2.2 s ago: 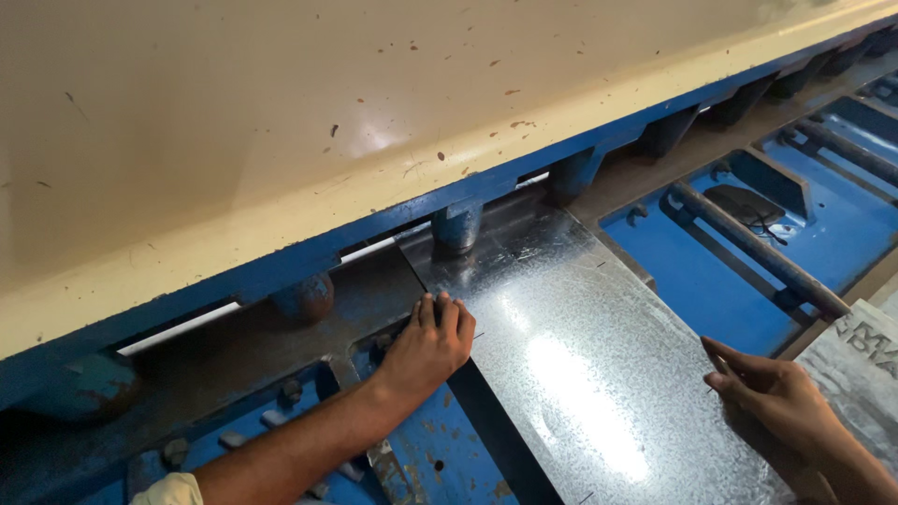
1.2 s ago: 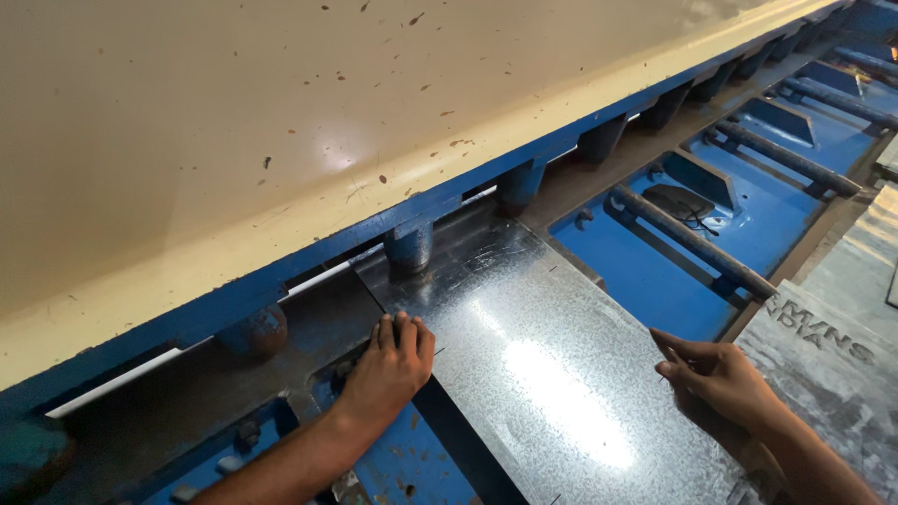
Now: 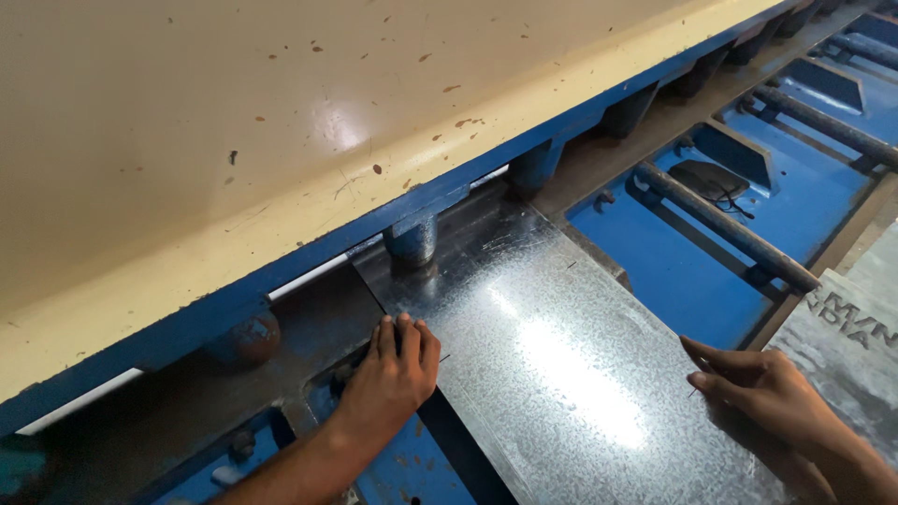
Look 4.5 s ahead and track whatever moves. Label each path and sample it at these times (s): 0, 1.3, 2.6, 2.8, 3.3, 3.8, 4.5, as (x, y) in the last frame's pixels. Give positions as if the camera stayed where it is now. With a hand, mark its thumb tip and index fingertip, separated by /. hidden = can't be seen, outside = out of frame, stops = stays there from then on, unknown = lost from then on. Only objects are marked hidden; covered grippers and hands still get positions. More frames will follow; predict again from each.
galvanized steel sheet with AM/NS India stamp: (561, 370) (555, 347) (559, 353) (561, 355) (560, 358) (561, 366) (556, 359)
left hand: (408, 347)/(415, 323) (410, 340)/(410, 319) (411, 342)/(414, 324) (410, 342)/(414, 323) (412, 342)/(414, 322) (413, 343)/(419, 320) (408, 397)/(422, 350)
right hand: (690, 374)/(691, 352) (694, 357)/(693, 333) (697, 361)/(702, 335) (700, 360)/(701, 336) (698, 364)/(696, 344) (688, 364)/(689, 340) (681, 362)/(682, 341)

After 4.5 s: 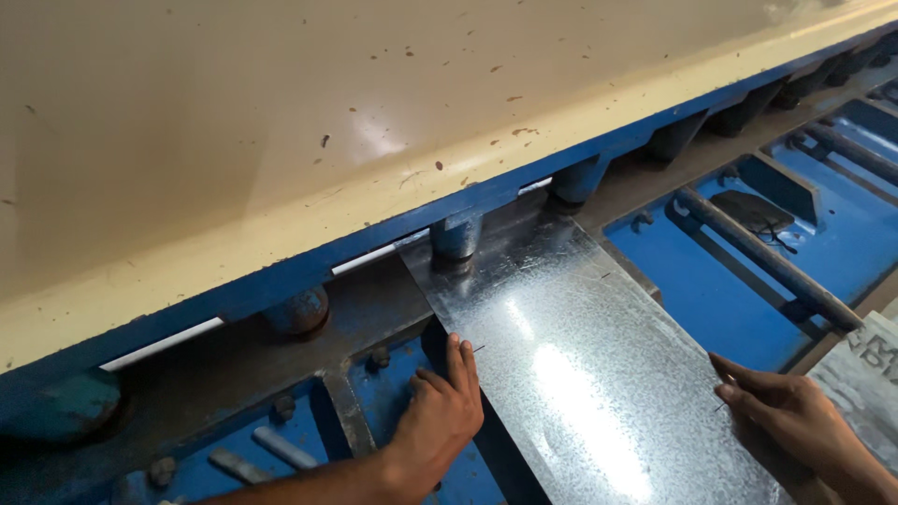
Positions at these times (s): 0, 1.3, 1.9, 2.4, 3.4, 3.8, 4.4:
left hand: (446, 387)/(463, 344) (541, 501)/(545, 484) (455, 345)/(453, 342) (448, 321)/(451, 304) (454, 342)/(469, 316) stops
right hand: (721, 392)/(723, 371) (764, 451)/(782, 382) (654, 336)/(664, 275) outside/(698, 393) outside/(738, 402) outside/(735, 400) outside/(734, 399)

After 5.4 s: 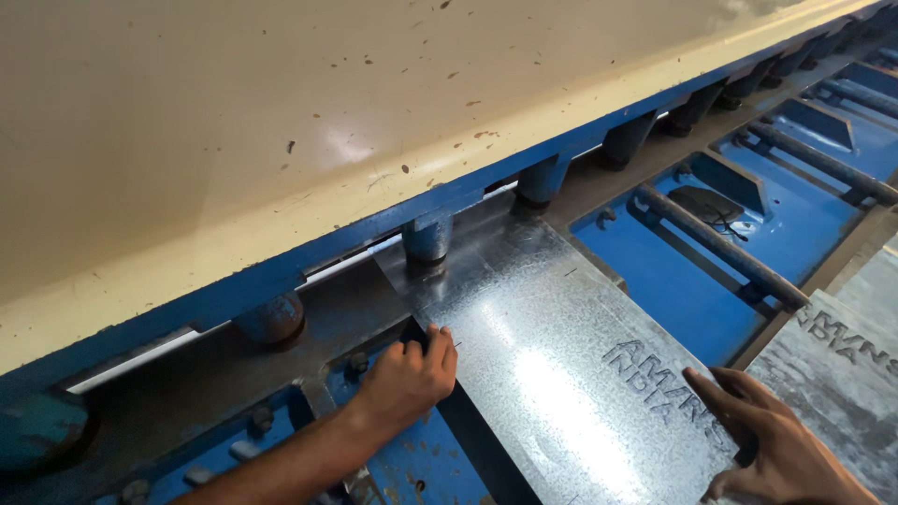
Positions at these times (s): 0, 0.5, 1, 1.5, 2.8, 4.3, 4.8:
galvanized steel sheet with AM/NS India stamp: (561, 365) (560, 365) (536, 346) (490, 300) stops
left hand: (429, 349)/(441, 330) (430, 350)/(441, 330) (429, 358)/(442, 330) (409, 340)/(407, 301) stops
right hand: (697, 486)/(690, 373) (709, 480)/(692, 371) (665, 441)/(662, 343) (575, 349)/(582, 268) (575, 347)/(585, 270) (572, 346)/(586, 267) (569, 344)/(584, 266)

